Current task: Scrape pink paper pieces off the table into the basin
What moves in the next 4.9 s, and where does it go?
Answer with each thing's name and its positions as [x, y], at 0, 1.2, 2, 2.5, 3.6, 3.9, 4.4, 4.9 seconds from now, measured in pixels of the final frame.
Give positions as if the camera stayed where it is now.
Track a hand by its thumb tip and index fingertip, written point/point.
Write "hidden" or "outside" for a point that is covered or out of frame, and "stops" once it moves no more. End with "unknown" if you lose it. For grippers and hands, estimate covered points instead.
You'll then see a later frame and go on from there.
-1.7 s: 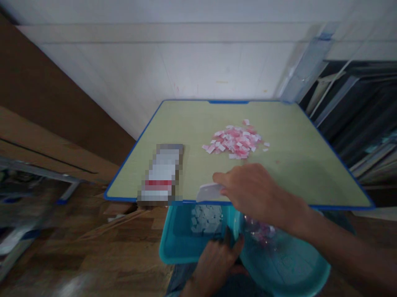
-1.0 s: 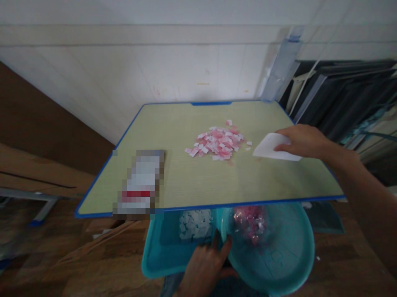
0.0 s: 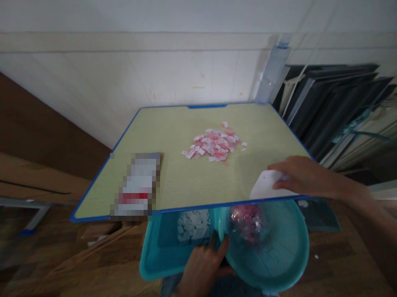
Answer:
white scraper card: [272, 186] [264, 157] [267, 161] [268, 164] [278, 156] [278, 165] [279, 179] [280, 183]
square white paper piece: [244, 144] [245, 163] [249, 162] stops
small white paper strip: [243, 149] [243, 166] [246, 169] stops
right hand: [273, 182]/[268, 177] [272, 153]/[270, 151] [275, 160]/[275, 163] [278, 162]/[277, 163] [281, 154]/[278, 148] [281, 163]/[277, 159] [277, 176]/[276, 176] [279, 180]/[275, 177]

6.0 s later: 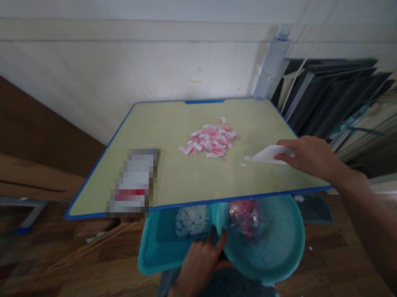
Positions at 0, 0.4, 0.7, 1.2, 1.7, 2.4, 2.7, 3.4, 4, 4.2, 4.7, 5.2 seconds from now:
white scraper card: [271, 154] [263, 154] [255, 166] [241, 173] [258, 162] [255, 165] [253, 159] [232, 175] [240, 173] [233, 181] [206, 173] [190, 195]
square white paper piece: [247, 158] [245, 160] [237, 174] [236, 173] [236, 171] [239, 177] [238, 177] [222, 188] [220, 189] [212, 192] [188, 195] [186, 203]
small white paper strip: [243, 164] [243, 164] [236, 170] [222, 181] [214, 183] [214, 183] [214, 183] [214, 183] [214, 183] [214, 183] [214, 183] hidden
right hand: [277, 155]/[278, 154] [272, 154]/[271, 154] [264, 163]/[262, 164] [249, 170]/[251, 173] [265, 161]/[264, 162] [263, 162]/[263, 162] [263, 158]/[261, 155] [244, 173]/[242, 173] [248, 173]/[247, 172] [243, 179]/[242, 178] [216, 173]/[214, 170] [203, 191]/[202, 192]

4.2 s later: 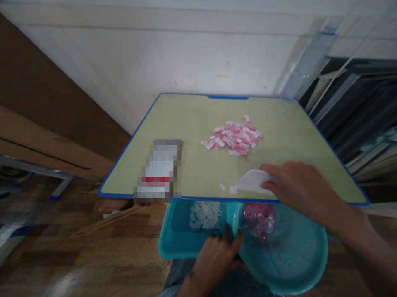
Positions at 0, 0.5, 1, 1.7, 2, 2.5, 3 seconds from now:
white scraper card: [256, 181] [230, 170] [213, 190] [277, 153] [274, 162] [292, 188] [271, 167]
square white paper piece: [233, 190] [210, 189] [207, 196] hidden hidden hidden hidden
right hand: [268, 181]/[266, 180] [241, 171]/[237, 168] [227, 187]/[225, 188] [288, 151]/[286, 150] [283, 160]/[281, 162] [300, 180]/[299, 187] [277, 164]/[267, 159]

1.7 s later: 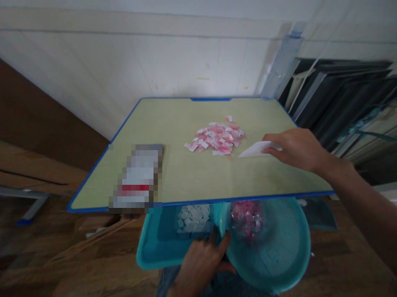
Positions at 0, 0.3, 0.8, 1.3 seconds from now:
white scraper card: [259, 149] [257, 159] [274, 182] [254, 164]
right hand: [267, 146]/[267, 146] [264, 156]/[263, 158] [280, 174]/[281, 180] [259, 161]/[250, 156]

